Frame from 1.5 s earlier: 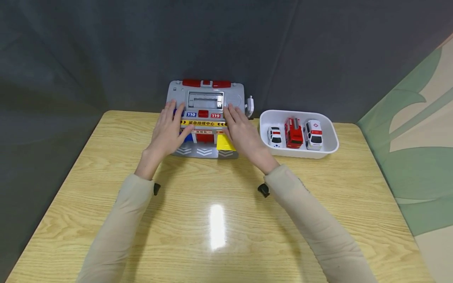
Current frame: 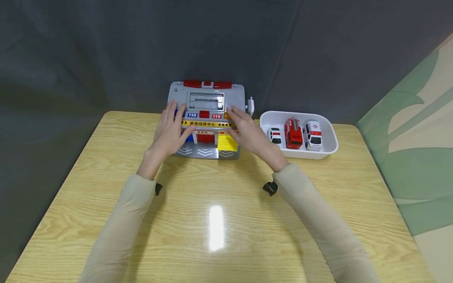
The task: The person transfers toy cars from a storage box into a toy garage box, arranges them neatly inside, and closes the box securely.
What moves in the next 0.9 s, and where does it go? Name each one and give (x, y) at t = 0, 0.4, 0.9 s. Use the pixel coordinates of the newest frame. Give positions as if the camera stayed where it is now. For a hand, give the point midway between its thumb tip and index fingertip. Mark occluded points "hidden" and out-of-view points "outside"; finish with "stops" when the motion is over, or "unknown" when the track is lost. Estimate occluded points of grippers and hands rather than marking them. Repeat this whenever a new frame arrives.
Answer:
right hand: (232, 119) (240, 119) (266, 118)

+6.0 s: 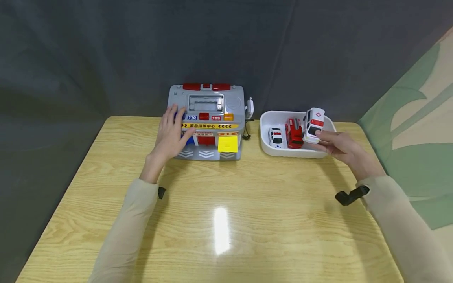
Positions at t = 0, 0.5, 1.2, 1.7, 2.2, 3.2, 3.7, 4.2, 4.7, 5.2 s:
white toy ambulance: (314, 126) (303, 132) (293, 148) (278, 162) (264, 167) (235, 167) (230, 162) (227, 160) stops
right hand: (322, 134) (311, 140) (302, 155) (287, 171) (274, 175) (246, 173) (240, 168) (236, 165) (236, 161) (238, 159)

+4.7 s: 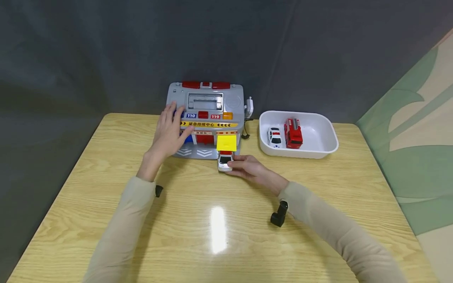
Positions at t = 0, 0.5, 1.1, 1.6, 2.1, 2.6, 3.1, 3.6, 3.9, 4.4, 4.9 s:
right hand: (235, 160) (237, 159) (233, 158) (236, 158) (233, 158) (236, 157) (239, 154) (240, 149) (240, 150) (241, 151) (245, 144)

